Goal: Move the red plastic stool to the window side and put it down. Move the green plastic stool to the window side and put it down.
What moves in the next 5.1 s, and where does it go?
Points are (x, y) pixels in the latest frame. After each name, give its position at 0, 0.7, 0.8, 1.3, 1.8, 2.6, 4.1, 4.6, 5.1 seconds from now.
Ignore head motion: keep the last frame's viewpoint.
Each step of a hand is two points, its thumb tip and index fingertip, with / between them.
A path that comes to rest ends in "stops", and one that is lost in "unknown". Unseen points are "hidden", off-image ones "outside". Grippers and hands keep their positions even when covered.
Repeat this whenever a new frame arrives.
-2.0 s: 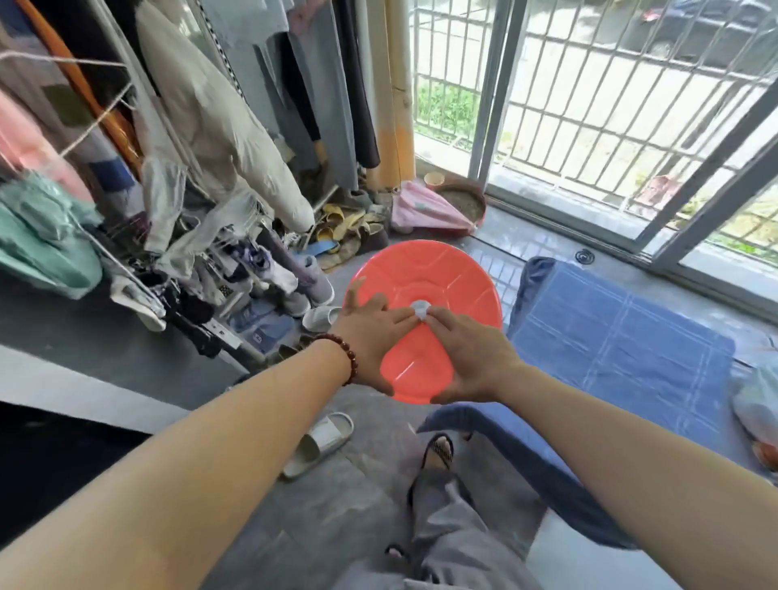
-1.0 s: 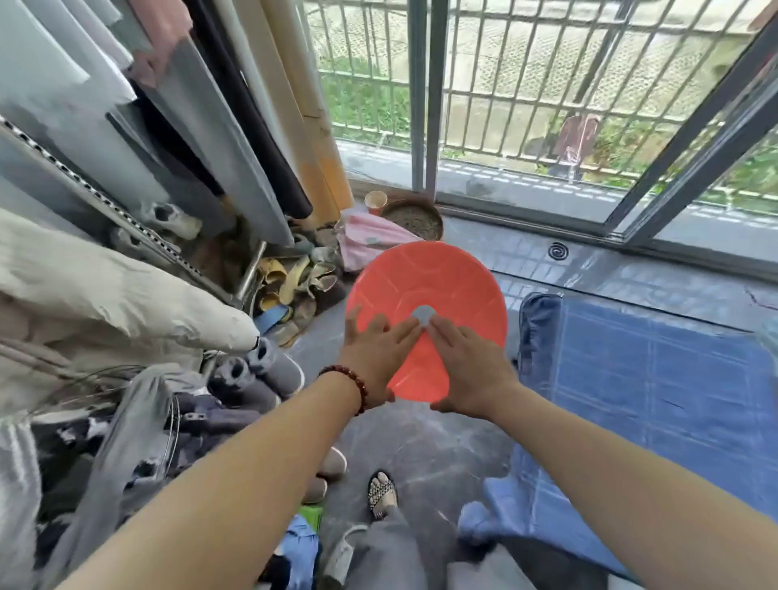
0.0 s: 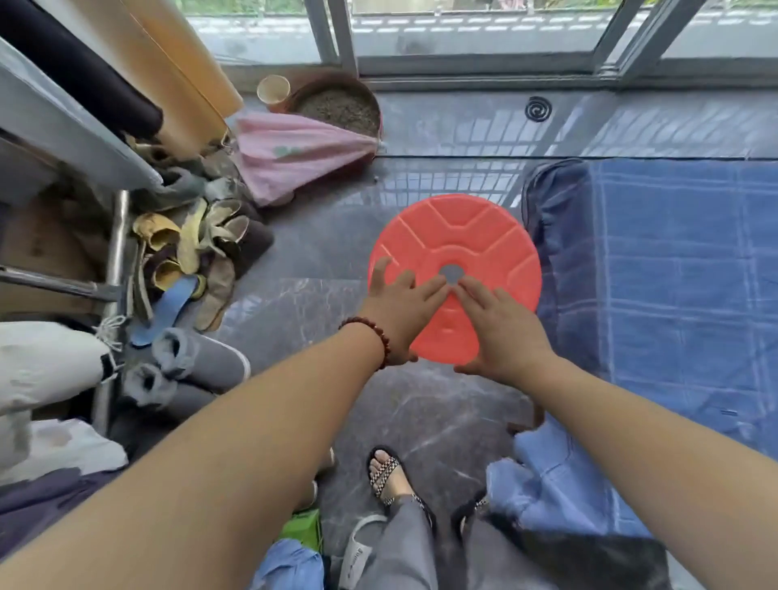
red plastic stool: (453, 277) (439, 315) (440, 320) (436, 324) (439, 334) (439, 334) (439, 334) hidden hidden
left hand: (418, 354)/(448, 278) (418, 359)/(435, 315) (419, 360)/(435, 319) (419, 366)/(437, 319) (449, 317)/(456, 271) unknown
right hand: (451, 372)/(452, 281) (440, 368)/(438, 318) (441, 370)/(438, 322) (447, 361)/(445, 314) (458, 310)/(456, 277) unknown

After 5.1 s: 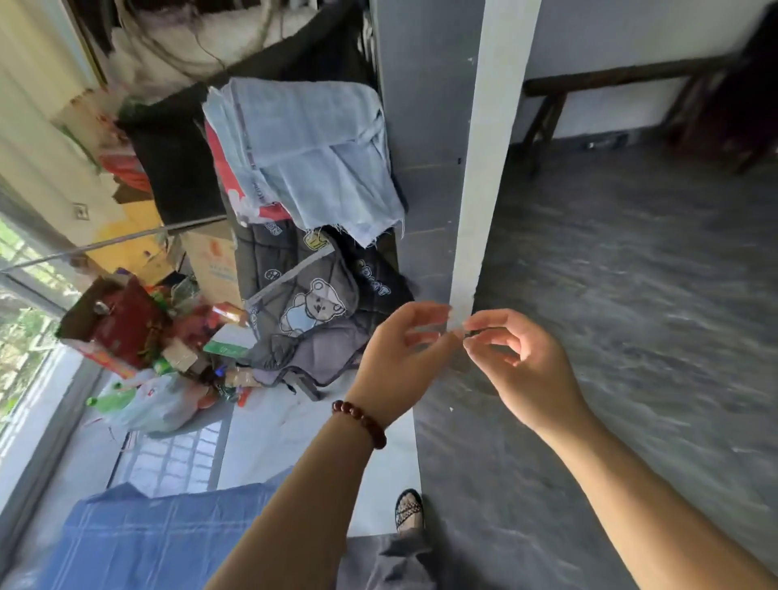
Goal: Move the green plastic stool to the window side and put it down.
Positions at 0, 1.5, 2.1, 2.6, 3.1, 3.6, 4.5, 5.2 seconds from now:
left hand: (463, 329)/(457, 310) outside outside outside outside outside outside outside
right hand: (461, 341)/(463, 331) outside outside outside outside outside outside outside

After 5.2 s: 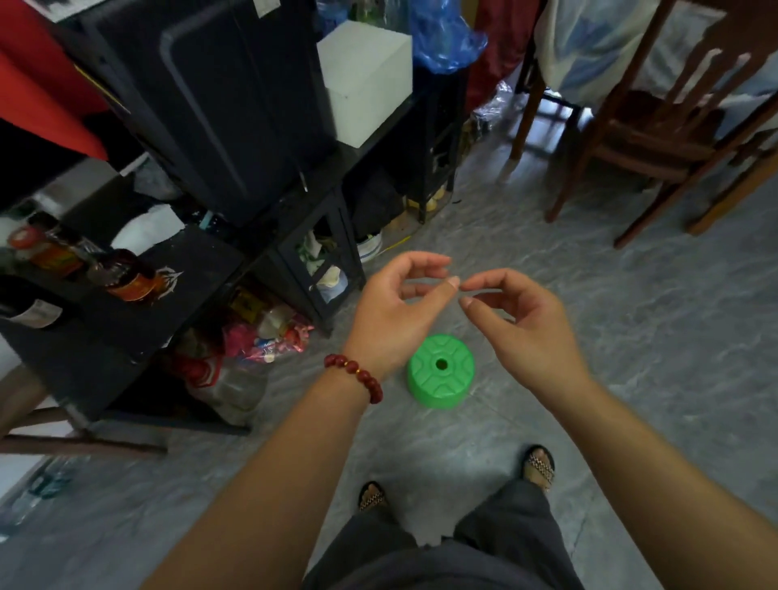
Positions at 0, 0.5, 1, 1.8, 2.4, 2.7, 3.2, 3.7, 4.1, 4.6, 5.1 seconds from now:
green plastic stool: (440, 370) (440, 370) (440, 370) (440, 370) (440, 370) (440, 370) (435, 371) (422, 361) (403, 325) (412, 347) (407, 520)
left hand: (453, 279)/(450, 262) (487, 214)/(475, 203) (456, 194)/(450, 184) (446, 280)/(438, 276) (439, 356)/(428, 353) (447, 371)/(435, 363) (446, 384)/(430, 370) (440, 358)/(417, 356) (437, 316)/(403, 319) (475, 327)/(432, 340) (501, 522)/(436, 554)
right hand: (456, 296)/(463, 288) (501, 225)/(510, 212) (464, 214)/(469, 203) (442, 277)/(446, 273) (436, 352)/(433, 353) (439, 362)/(439, 362) (447, 373)/(437, 372) (437, 358)/(424, 358) (433, 312)/(410, 318) (462, 321)/(427, 335) (489, 526)/(435, 551)

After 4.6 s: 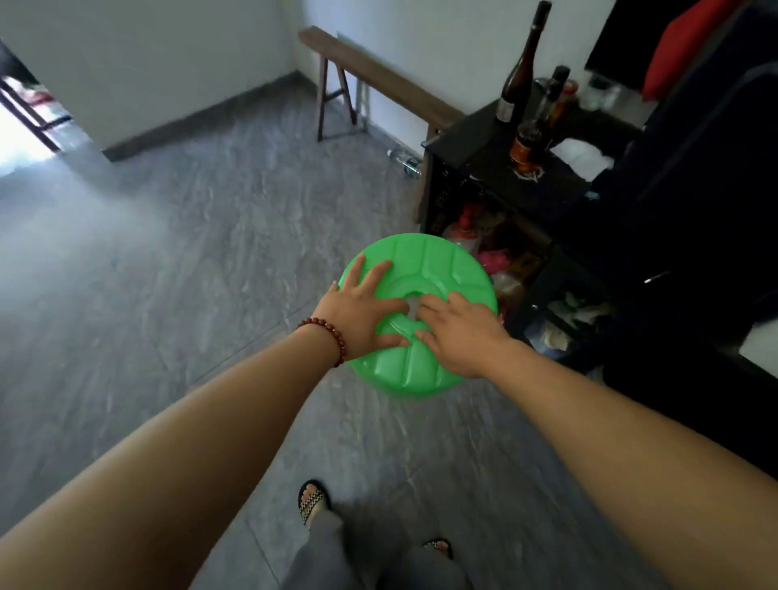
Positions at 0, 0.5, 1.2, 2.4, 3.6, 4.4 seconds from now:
green plastic stool: (415, 314) (232, 238) outside outside outside outside
left hand: (405, 341)/(405, 306) (250, 266)/(256, 234) (16, 245)/(12, 204) (4, 64)/(4, 57) outside outside
right hand: (412, 328)/(409, 300) (250, 253)/(257, 232) (10, 215)/(25, 208) (2, 50)/(19, 57) outside outside

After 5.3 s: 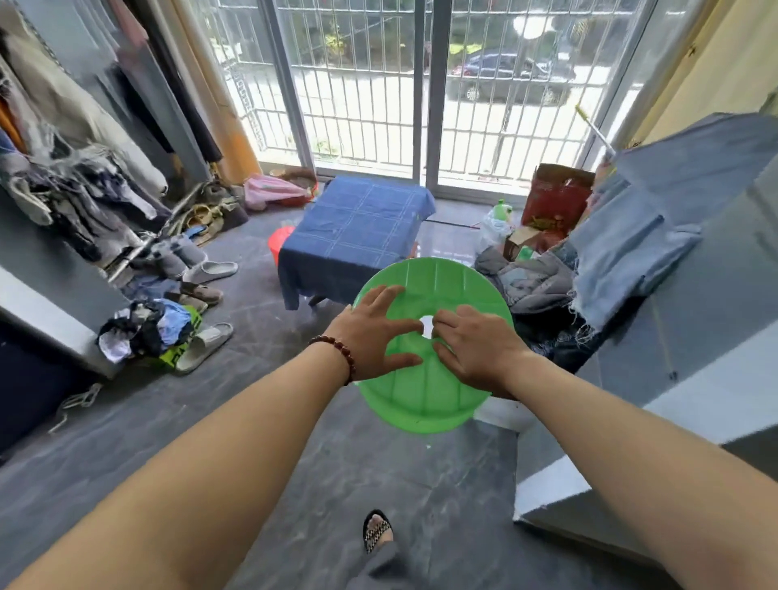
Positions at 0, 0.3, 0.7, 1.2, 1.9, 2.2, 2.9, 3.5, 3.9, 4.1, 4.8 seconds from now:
green plastic stool: (430, 339) (401, 269) (392, 212) (414, 156) (429, 113) (439, 102) (466, 85) (448, 78) (425, 90) (418, 106) (407, 165)
left hand: (417, 360)/(420, 324) (388, 277)/(394, 255) (379, 216)/(385, 203) (403, 153)/(408, 149) (419, 107)/(426, 106) (429, 97)/(435, 96) (459, 84)/(461, 84) (440, 78)/(443, 78) (418, 91)/(421, 90) (411, 107)/(413, 106) (399, 166)/(403, 165)
right hand: (430, 343)/(433, 330) (399, 266)/(404, 262) (390, 207)/(394, 208) (413, 148)/(416, 153) (428, 106)/(431, 109) (437, 95)/(441, 99) (467, 79)/(468, 86) (447, 75)/(451, 80) (426, 91)/(430, 93) (419, 106)/(422, 109) (407, 164)/(406, 166)

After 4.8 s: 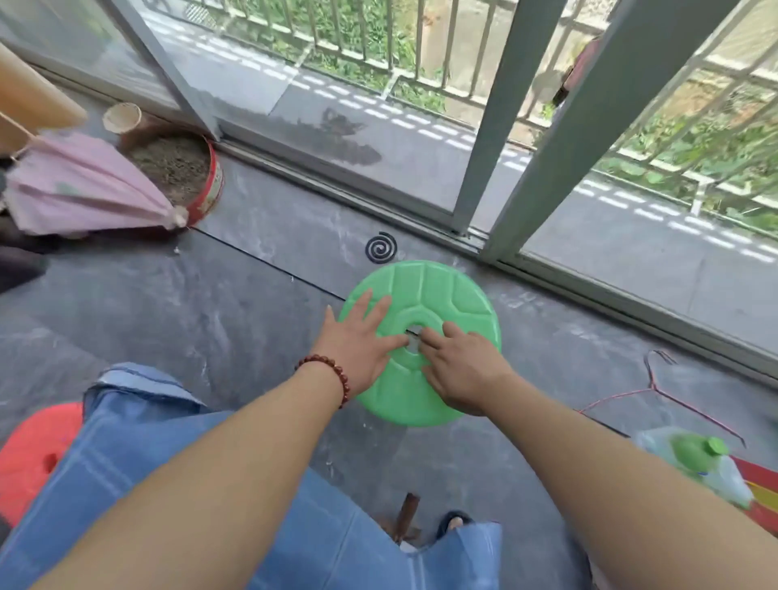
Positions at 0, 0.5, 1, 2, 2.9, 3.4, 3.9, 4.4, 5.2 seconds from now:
green plastic stool: (418, 341) (400, 354) (394, 354) (392, 346) (400, 359) stops
left hand: (387, 354)/(407, 329) (380, 362)/(391, 345) (386, 377)/(392, 348) (376, 393)/(388, 338) (388, 356)/(388, 274) unknown
right hand: (418, 362)/(416, 337) (398, 367)/(400, 355) (388, 404)/(394, 354) (403, 393)/(394, 341) (387, 385)/(415, 341) unknown

